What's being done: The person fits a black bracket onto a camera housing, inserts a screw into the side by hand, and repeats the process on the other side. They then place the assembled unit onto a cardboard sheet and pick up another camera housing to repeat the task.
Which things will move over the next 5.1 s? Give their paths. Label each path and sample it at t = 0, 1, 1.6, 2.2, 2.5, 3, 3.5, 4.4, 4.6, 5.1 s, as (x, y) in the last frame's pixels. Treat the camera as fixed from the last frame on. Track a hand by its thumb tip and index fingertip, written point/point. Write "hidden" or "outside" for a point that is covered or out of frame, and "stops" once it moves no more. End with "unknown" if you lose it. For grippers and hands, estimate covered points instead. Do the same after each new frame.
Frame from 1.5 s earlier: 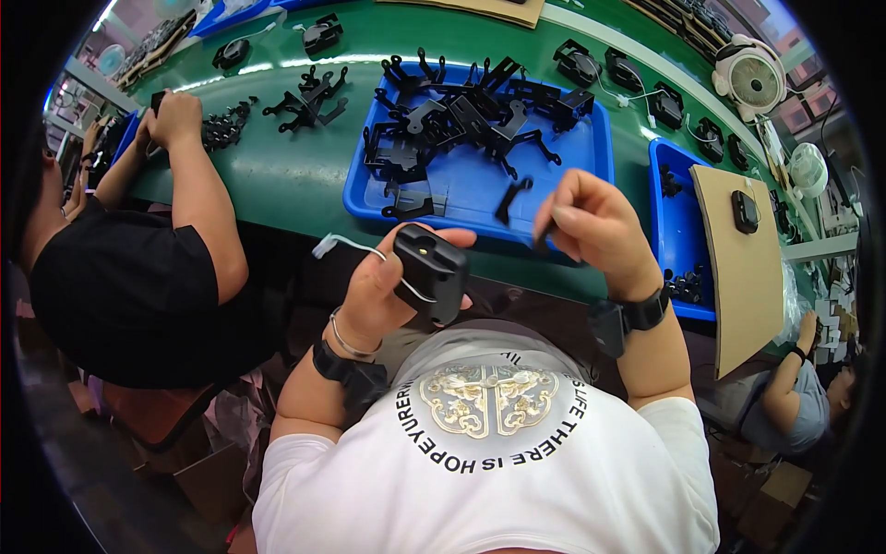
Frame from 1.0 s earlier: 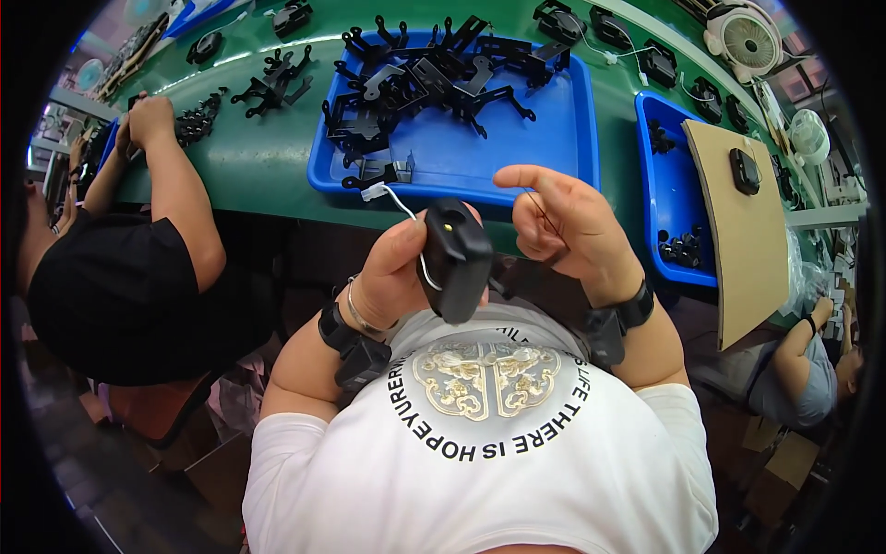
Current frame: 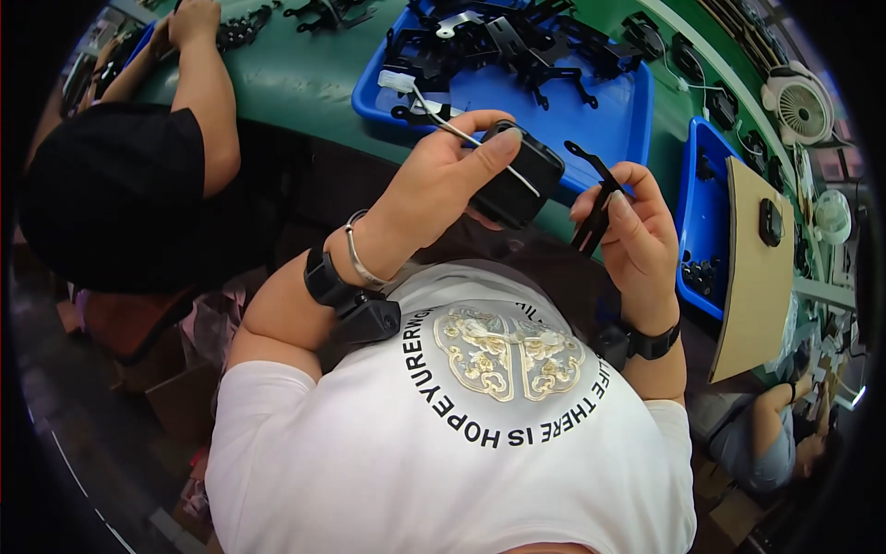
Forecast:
black camera housing with white cable: (516, 176) (535, 190) (524, 87) (520, 145) (506, 145) (536, 178) (527, 184) (521, 182) (514, 181) (515, 173)
black metal bracket: (597, 217) (569, 236) (526, 142) (505, 193) (493, 195) (526, 227) (518, 233) (508, 234) stops
left hand: (505, 134)/(512, 132) (530, 181)/(516, 137) (519, 86)/(513, 63) (512, 129)/(509, 90) (504, 135)/(500, 92) (540, 180)/(533, 128) (529, 191)/(525, 137) (521, 189)/(518, 133) (514, 185)/(512, 131) (515, 165)/(509, 122)
right hand: (615, 198)/(603, 174) (580, 233)/(593, 193) (532, 168)/(579, 143) (708, 264)/(714, 262) (778, 278)/(781, 277) (700, 261)/(697, 254) (702, 251)/(697, 240) (683, 206)/(682, 191) (680, 202)/(679, 189) (719, 191)/(719, 189)

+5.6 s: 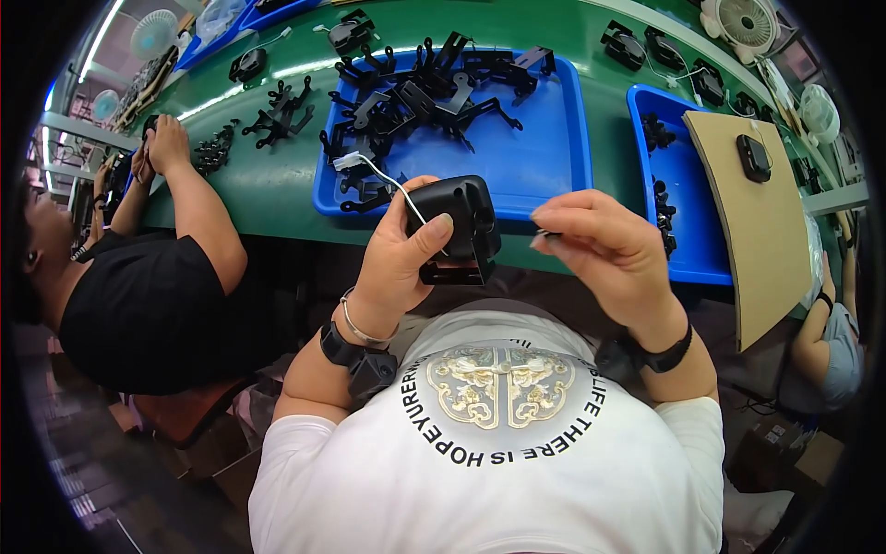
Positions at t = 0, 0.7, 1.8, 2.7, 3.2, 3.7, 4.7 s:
black camera housing with white cable: (451, 222) (456, 225) (460, 216) (458, 216) (467, 215) (476, 219) (486, 237)
black metal bracket: (462, 274) (470, 277) (477, 264) (476, 264) (483, 263) (496, 265) (507, 277)
black thumb screw: (548, 234) (505, 226) (510, 212) (509, 217) hidden hidden hidden
left hand: (442, 219)/(445, 181) (459, 231)/(449, 186) (470, 230)/(445, 184) (472, 234)/(445, 182) (476, 231)/(451, 181) (486, 240)/(462, 188) (505, 258)/(480, 200)
right hand: (553, 251)/(548, 223) (513, 237)/(504, 220) (509, 221)/(518, 210) (502, 225)/(519, 218) (504, 220)/(523, 218) (511, 217)/(523, 213) (514, 211)/(518, 198)

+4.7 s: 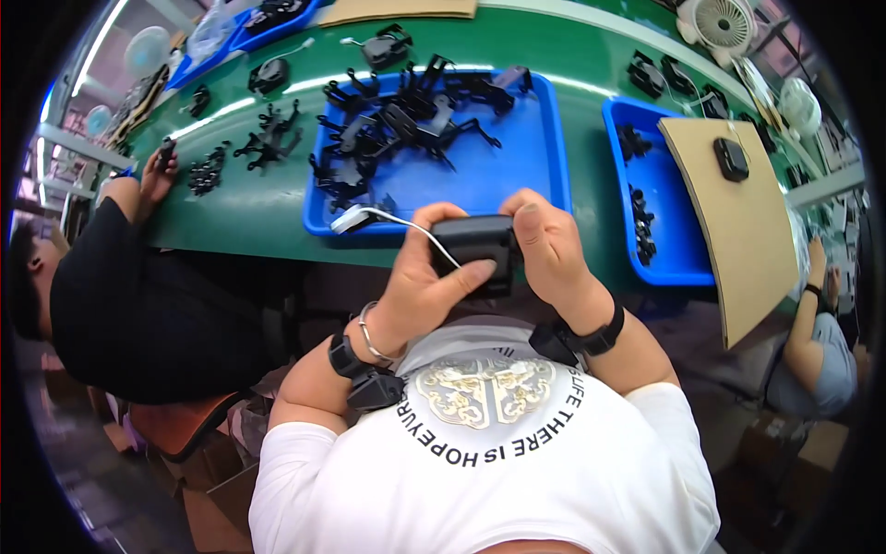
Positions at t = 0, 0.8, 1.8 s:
black camera housing with white cable: (471, 249) (439, 220) (415, 209)
black metal bracket: (491, 287) (478, 244) (457, 226)
black thumb screw: hidden (482, 206) (454, 193)
left hand: (488, 269)/(464, 214) (455, 237)/(422, 198) (434, 226)/(406, 195)
right hand: (496, 223)/(500, 212) (495, 280)/(485, 197) (473, 278)/(467, 192)

